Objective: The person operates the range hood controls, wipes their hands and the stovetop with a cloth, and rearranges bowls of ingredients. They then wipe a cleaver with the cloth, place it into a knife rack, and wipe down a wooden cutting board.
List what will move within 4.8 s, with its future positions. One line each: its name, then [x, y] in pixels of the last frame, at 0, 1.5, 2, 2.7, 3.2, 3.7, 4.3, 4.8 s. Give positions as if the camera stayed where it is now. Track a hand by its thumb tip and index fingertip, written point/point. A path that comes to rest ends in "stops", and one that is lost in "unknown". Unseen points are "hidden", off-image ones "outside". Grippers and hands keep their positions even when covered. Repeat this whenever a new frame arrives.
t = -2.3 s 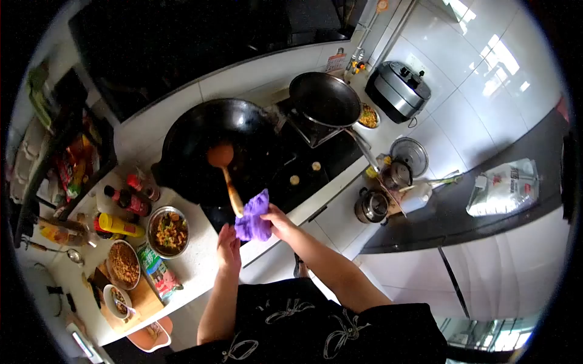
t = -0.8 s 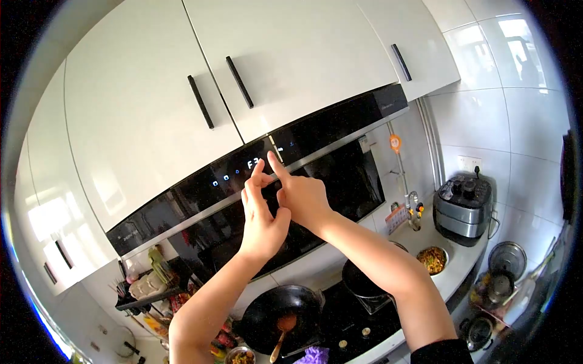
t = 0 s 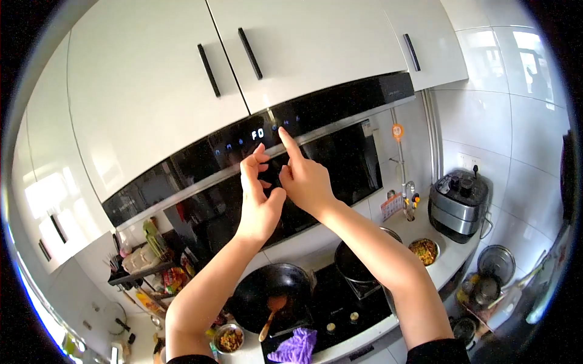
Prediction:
purple cloth: [295, 348] [264, 341] [254, 325] [242, 324] [235, 299] [244, 306] [237, 298] [246, 307]
left hand: [277, 192]/[265, 155] [261, 355]/[262, 347] [256, 344]/[253, 333] [243, 337]/[244, 330] [245, 301]/[247, 299] [253, 314]/[253, 308] [243, 305]/[250, 306] [255, 313]/[254, 308]
right hand: [287, 171]/[285, 128] [266, 351]/[264, 340] [260, 336]/[258, 326] [248, 329]/[248, 320] [247, 301]/[248, 294] [247, 312]/[249, 306] [240, 303]/[242, 300] [253, 313]/[255, 306]

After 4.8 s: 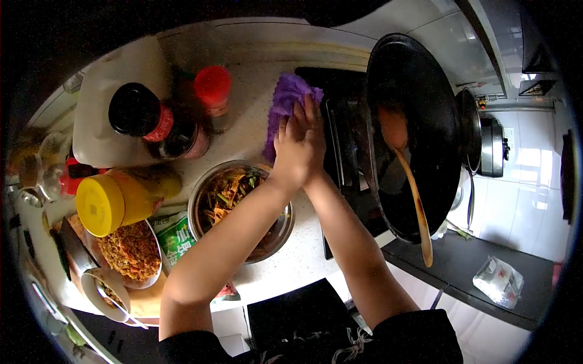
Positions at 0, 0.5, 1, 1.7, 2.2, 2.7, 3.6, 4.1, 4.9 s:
purple cloth: [291, 105] [295, 89] [310, 172] [314, 216] [366, 231] [320, 190] [324, 167] [320, 176] [368, 213]
left hand: [315, 130]/[301, 108] [308, 103]/[297, 96] [337, 208]/[308, 184] [337, 235]/[315, 220] [392, 253]/[384, 240] [329, 236]/[314, 219] [344, 207]/[329, 183] [341, 203]/[327, 181] [384, 226]/[375, 207]
right hand: [287, 119]/[295, 100] [295, 105]/[302, 83] [315, 203]/[323, 179] [312, 242]/[319, 220] [358, 242]/[365, 220] [308, 212]/[323, 186] [312, 184]/[324, 162] [309, 202]/[318, 180] [376, 218]/[375, 205]

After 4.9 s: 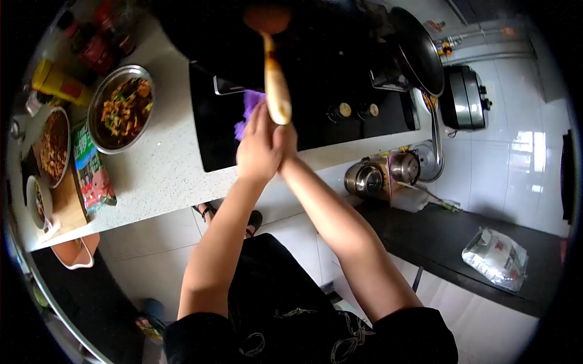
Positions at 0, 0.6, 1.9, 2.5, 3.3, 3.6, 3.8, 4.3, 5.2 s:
purple cloth: [251, 111] [334, 126] [393, 137] [381, 137] [394, 119] [399, 119] [399, 110] [398, 114] [388, 107]
left hand: [278, 131]/[262, 107] [359, 157]/[347, 133] [384, 165]/[386, 152] [372, 148]/[376, 137] [374, 146]/[375, 141] [387, 131]/[387, 130] [396, 117]/[397, 113] [388, 134]/[395, 118] [392, 141]/[397, 122]
right hand: [261, 116]/[262, 105] [330, 151]/[334, 134] [387, 148]/[403, 134] [379, 143]/[380, 135] [392, 127]/[402, 117] [396, 122]/[405, 111] [392, 122]/[409, 106] [397, 128]/[410, 109] [382, 116]/[388, 100]

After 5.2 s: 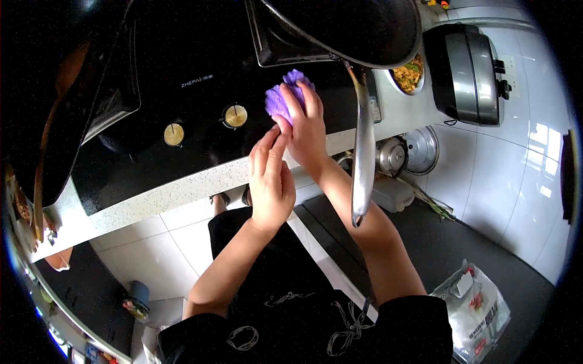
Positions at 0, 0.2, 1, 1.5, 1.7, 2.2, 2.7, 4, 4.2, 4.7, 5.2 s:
purple cloth: [287, 97] [281, 75] [319, 69] [189, 157] [209, 149] [158, 72] [176, 26] [158, 72] [161, 77] [116, 160] [102, 170]
left hand: [278, 166]/[282, 133] [288, 164]/[298, 134] [334, 109]/[325, 80] [222, 203]/[187, 169] [257, 195]/[219, 157] [217, 112]/[176, 64] [198, 38]/[200, 13] [199, 72]/[176, 50] [177, 92]/[160, 73] [129, 170]/[106, 150] [123, 166]/[110, 148]
right hand: [278, 115]/[283, 87] [281, 92]/[283, 69] [313, 85]/[315, 67] [189, 188]/[180, 162] [208, 184]/[200, 156] [153, 108]/[146, 72] [177, 47]/[178, 22] [173, 89]/[166, 65] [163, 99]/[160, 77] [121, 158]/[122, 143] [109, 152]/[113, 136]

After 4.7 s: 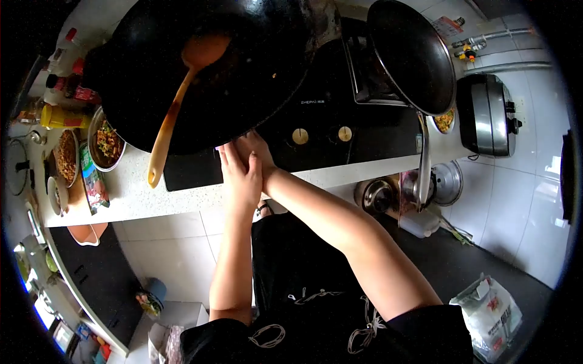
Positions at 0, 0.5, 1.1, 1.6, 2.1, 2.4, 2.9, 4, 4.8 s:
purple cloth: [224, 146] [212, 149] [196, 154] [291, 156] [357, 147] [391, 114] [360, 124] [358, 135] hidden
left hand: [249, 155]/[226, 132] [243, 149]/[229, 133] [233, 171]/[208, 144] [319, 196]/[305, 163] [374, 186]/[368, 156] [396, 147]/[392, 120] [384, 158]/[370, 131] [382, 151]/[373, 136] [417, 132]/[414, 116]
right hand: [223, 146]/[224, 134] [216, 137]/[220, 125] [199, 160]/[200, 147] [287, 175]/[293, 152] [346, 164]/[353, 144] [386, 121]/[390, 111] [348, 141]/[346, 124] [363, 144]/[359, 131] [401, 119]/[405, 111]

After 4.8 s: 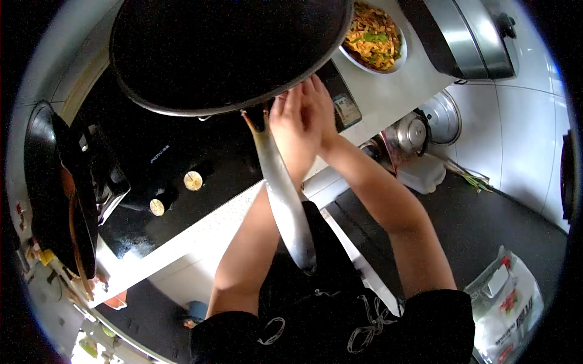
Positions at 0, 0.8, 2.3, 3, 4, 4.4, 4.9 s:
purple cloth: hidden [233, 120] [321, 62] [322, 33] outside outside [246, 26]
left hand: [312, 108]/[299, 84] [273, 137]/[248, 111] [348, 87]/[332, 64] [365, 61]/[341, 39] outside [309, 1]/outside [342, 42]/[317, 29]
right hand: [283, 98]/[285, 80] [245, 135]/[234, 114] [317, 85]/[321, 56] [320, 57]/[323, 35] outside [230, 6]/outside [250, 34]/[240, 25]

